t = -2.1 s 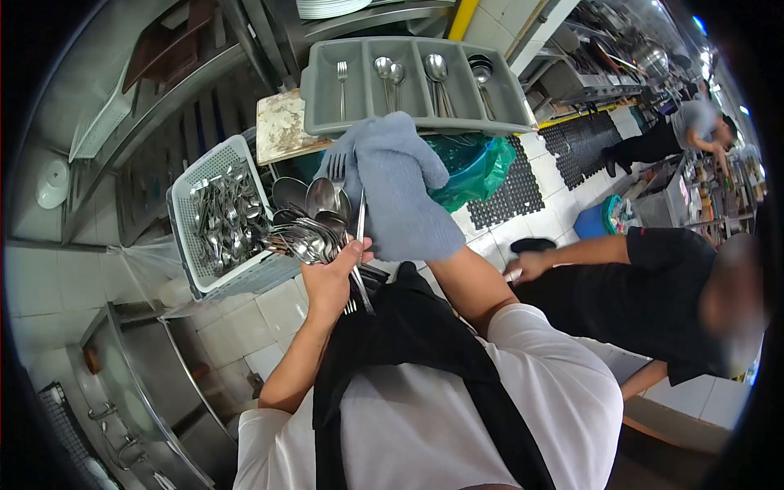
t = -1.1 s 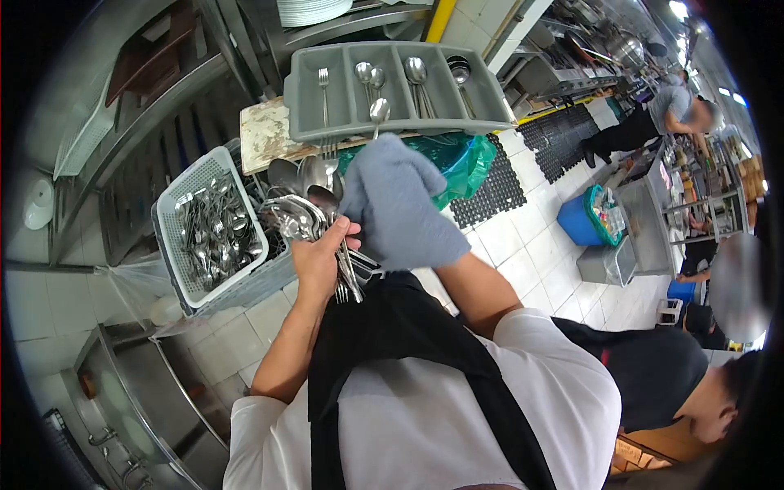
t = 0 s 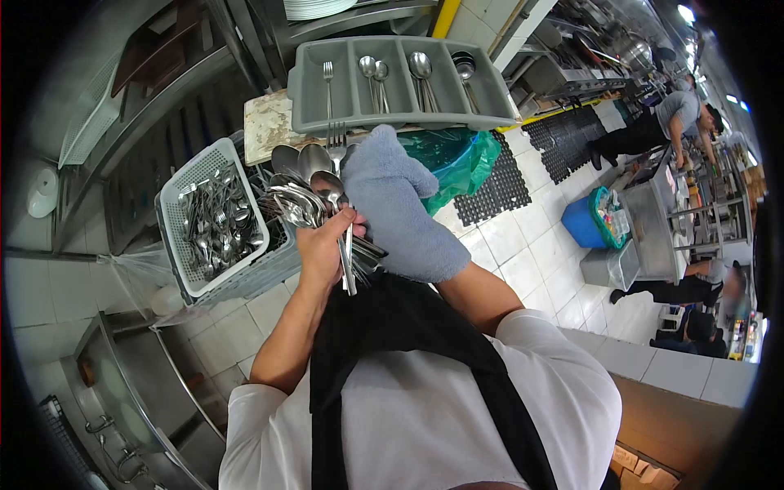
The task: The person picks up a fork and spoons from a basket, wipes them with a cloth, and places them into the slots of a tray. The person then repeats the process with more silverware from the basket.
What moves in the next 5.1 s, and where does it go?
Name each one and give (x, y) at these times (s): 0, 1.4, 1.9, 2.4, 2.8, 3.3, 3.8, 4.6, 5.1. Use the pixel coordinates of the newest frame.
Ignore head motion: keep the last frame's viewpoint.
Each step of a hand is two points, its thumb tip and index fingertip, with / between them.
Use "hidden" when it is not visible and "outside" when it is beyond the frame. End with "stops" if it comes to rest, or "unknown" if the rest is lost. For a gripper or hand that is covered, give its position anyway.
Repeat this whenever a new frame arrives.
blue-gray cloth: (396, 203) (395, 187) (438, 161) (482, 147) (446, 203) (464, 200) (427, 190) (416, 201) (397, 165)
bunch of forks and spoons: (314, 211) (318, 208) (317, 227) (317, 210) (325, 206) (319, 201) (331, 200) (313, 200) (314, 206)
metal spoon: hidden (378, 102) (375, 73) hidden hidden hidden hidden hidden hidden
metal fork: (337, 152) (338, 160) (328, 187) (340, 177) (369, 171) (342, 173) (354, 170) (374, 167) (362, 177)
left hand: (351, 208)/(348, 205) (348, 210)/(348, 206) (337, 230)/(345, 238) (336, 222)/(344, 221) (353, 211)/(351, 210) (351, 211)/(350, 211) (369, 206)/(364, 205) (357, 208)/(357, 210) (353, 211)/(351, 212)
right hand: (367, 190)/(368, 183) (366, 166)/(371, 152) (398, 152)/(399, 134) (432, 124)/(431, 117) (424, 165)/(421, 158) (437, 166)/(433, 155) (378, 190)/(374, 164) (392, 172)/(385, 150) (361, 133)/(363, 121)

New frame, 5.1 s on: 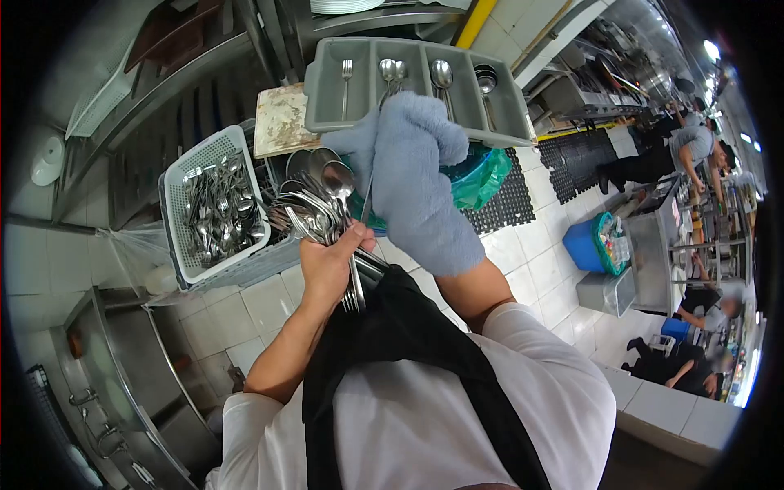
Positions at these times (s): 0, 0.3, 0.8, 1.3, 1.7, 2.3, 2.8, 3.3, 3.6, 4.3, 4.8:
blue-gray cloth: (410, 180) (391, 228) (379, 190) (393, 190) (403, 177) (406, 226) (412, 206) (413, 193) (415, 196) (428, 225) (450, 188)
bunch of forks and spoons: (321, 212) (292, 206) (290, 203) (302, 202) (328, 200) (312, 200) (319, 194) (318, 197) (326, 199) (316, 209) (356, 216)
metal fork: (371, 184) (378, 123) (346, 86) stops
metal spoon: hidden hidden hidden (350, 204) (373, 210) (407, 128) (394, 100) hidden hidden hidden hidden
metal fork: hidden hidden hidden hidden hidden hidden hidden (368, 188) (364, 207) (359, 186) (367, 147)
left hand: (360, 222)/(358, 222) (334, 211)/(333, 211) (329, 210)/(330, 210) (343, 213)/(343, 211) (371, 222)/(370, 219) (353, 209)/(351, 211) (356, 207)/(353, 210) (355, 213)/(356, 214) (366, 216)/(362, 217) (358, 225)/(352, 224) (385, 237)/(377, 231)
right hand: (377, 144)/(380, 131) (347, 221)/(348, 212) (328, 167)/(332, 160) (356, 167)/(364, 125) (370, 132)/(381, 98) (367, 185)/(366, 158) (366, 166)/(368, 144) (361, 168)/(360, 148) (382, 183)/(372, 168) (396, 216)/(387, 184) (404, 160)/(436, 105)

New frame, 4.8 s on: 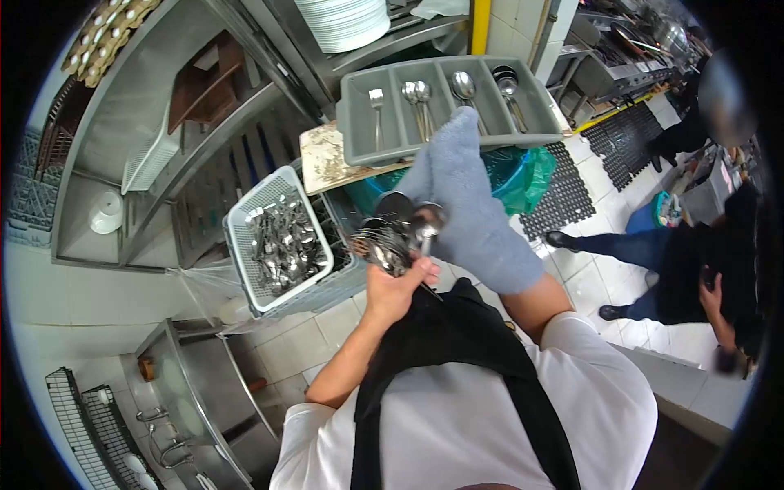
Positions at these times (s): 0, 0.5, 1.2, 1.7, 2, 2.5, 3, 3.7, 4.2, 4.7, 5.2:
blue-gray cloth: (468, 202) (441, 238) (406, 223) (403, 234) (414, 201) (414, 260) (432, 206) (423, 234) (447, 226) (438, 214) (415, 232)
bunch of forks and spoons: (396, 239) (362, 228) (345, 238) (340, 243) (353, 250) (325, 253) (346, 260) (354, 245) (349, 248) (363, 248) (350, 249)
metal fork: (390, 177) (391, 141) (341, 129) hidden hidden hidden hidden hidden hidden hidden hidden
metal spoon: hidden (372, 199) (374, 234) (368, 237) (386, 235) (374, 162) (390, 142) hidden hidden hidden hidden
metal fork: hidden hidden (360, 225) (351, 231) (366, 235) (339, 242) (366, 248) (373, 236) (383, 219) (389, 225) (354, 146)
large metal serving spoon: hidden hidden (338, 204) (332, 213) (351, 216) (314, 224) (343, 229) (351, 214) (340, 215) (363, 212) (355, 221)
left hand: (424, 255)/(417, 250) (390, 235)/(390, 234) (379, 238)/(379, 236) (373, 247)/(373, 242) (383, 256)/(386, 254) (358, 255)/(361, 255) (372, 261)/(376, 258) (389, 246)/(391, 249) (382, 246)/(381, 245) (393, 250)/(395, 247) (384, 252)/(387, 249)
right hand: (423, 183)/(436, 128) (395, 211)/(384, 171) (369, 216)/(358, 197) (351, 207)/(352, 193) (371, 143)/(368, 147) (365, 254)/(362, 225) (387, 189)/(388, 176) (385, 221)/(369, 184) (391, 199)/(394, 170) (391, 189)/(391, 154) (367, 213)/(356, 186)

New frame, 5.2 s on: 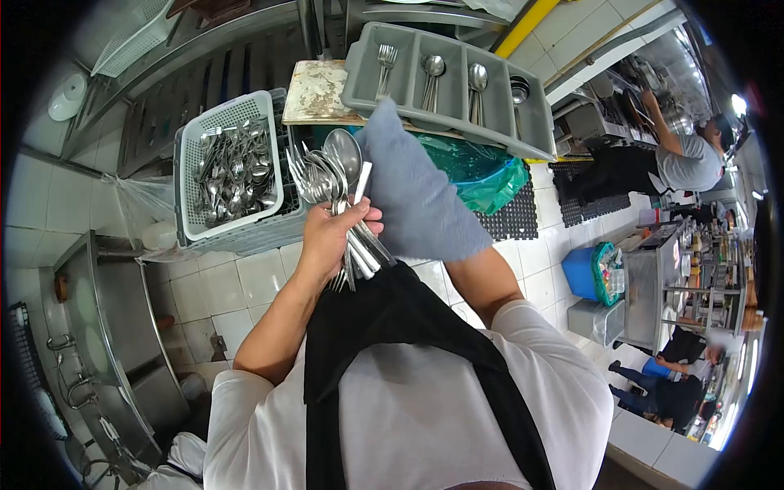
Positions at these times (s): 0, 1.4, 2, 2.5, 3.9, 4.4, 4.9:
blue-gray cloth: (410, 190) (462, 152) (436, 152) (420, 203) (458, 212) (436, 180) (458, 162)
bunch of forks and spoons: (327, 187) (298, 197) (327, 200) (333, 189) (333, 187) (335, 190) (324, 199)
metal fork: (383, 81) (402, 66) hidden hidden hidden hidden hidden
large metal serving spoon: (344, 159) (419, 148) (386, 163) (389, 110) hidden hidden hidden
metal fork: hidden (322, 150) (355, 153) (354, 140) (369, 149) (384, 183) (398, 155)
left hand: (365, 201)/(366, 199) (333, 201)/(337, 210) (366, 209)/(365, 218) (371, 197)/(373, 204) (367, 201)/(373, 197) (375, 196)/(376, 199) (363, 203)/(363, 209)
right hand: (365, 154)/(366, 121) (406, 106)/(423, 89) (410, 81)/(403, 85) (414, 118)/(375, 145) (422, 180)/(423, 166) (391, 140)/(398, 112) (415, 129)/(431, 106)

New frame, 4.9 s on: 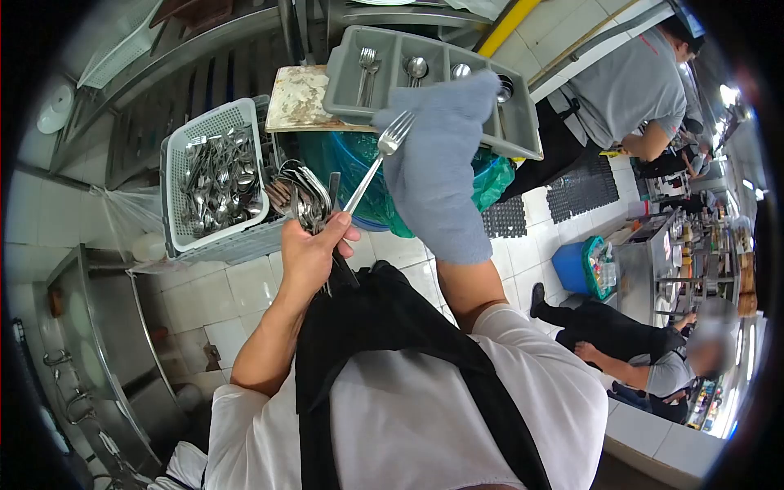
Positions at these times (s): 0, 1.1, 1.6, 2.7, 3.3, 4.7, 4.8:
blue-gray cloth: (439, 165) (386, 193) (380, 251) (418, 179) (417, 182) (399, 166) (393, 174)
bunch of forks and spoons: (306, 208) (304, 215) (269, 212) (292, 225) (317, 215) (309, 225) (306, 225)
metal fork: (377, 162) (364, 85) hidden hidden hidden hidden hidden
metal fork: (333, 192) (323, 196) (277, 174) (348, 208) (366, 195) (366, 84) (366, 84)
left hand: (345, 211)/(346, 217) (336, 217)/(339, 214) (296, 207)/(299, 177) (328, 236)/(325, 238) (355, 223)/(354, 228) (335, 243)/(340, 232) (336, 246)/(339, 233)
right hand: (394, 134)/(410, 110) (343, 176)/(345, 157) (324, 255)/(308, 209) (380, 176)/(366, 148) (390, 135)/(398, 132) (356, 152)/(359, 127) (357, 151)/(356, 131)

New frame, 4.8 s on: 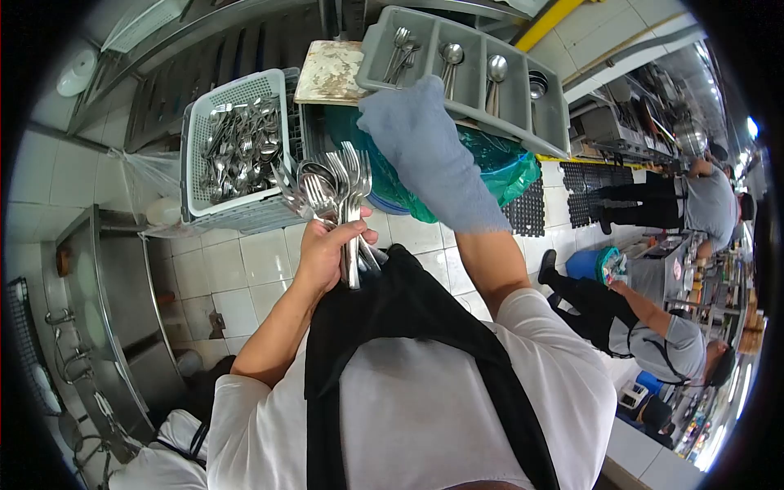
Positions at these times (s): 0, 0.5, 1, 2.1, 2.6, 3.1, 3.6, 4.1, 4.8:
blue-gray cloth: (425, 153) (421, 202) (448, 158) (422, 211) (426, 165) (419, 199) (422, 177) (447, 201) (419, 186)
bunch of forks and spoons: (331, 196) (336, 182) (336, 183) (332, 180) (323, 188) (330, 183) (330, 176) (312, 174) (330, 175)
metal fork: hidden hidden (386, 171) (394, 97) (400, 68) hidden hidden hidden hidden
metal fork: hidden hidden hidden hidden hidden hidden (367, 182) (362, 156) (396, 88)
left hand: (360, 220)/(364, 208) (370, 193)/(370, 194) (370, 204)/(369, 210) (365, 188)/(366, 194) (354, 204)/(358, 196) (364, 195)/(366, 200) (363, 190)/(366, 198) (349, 186)/(354, 196) (364, 190)/(365, 192)
right hand: (391, 127)/(392, 106) (377, 171)/(380, 149) (420, 118)/(423, 110) (373, 192)/(374, 168) (398, 128)/(398, 129) (373, 181)/(372, 155) (384, 130)/(388, 122) (399, 156)/(398, 140) (381, 124)/(385, 118)

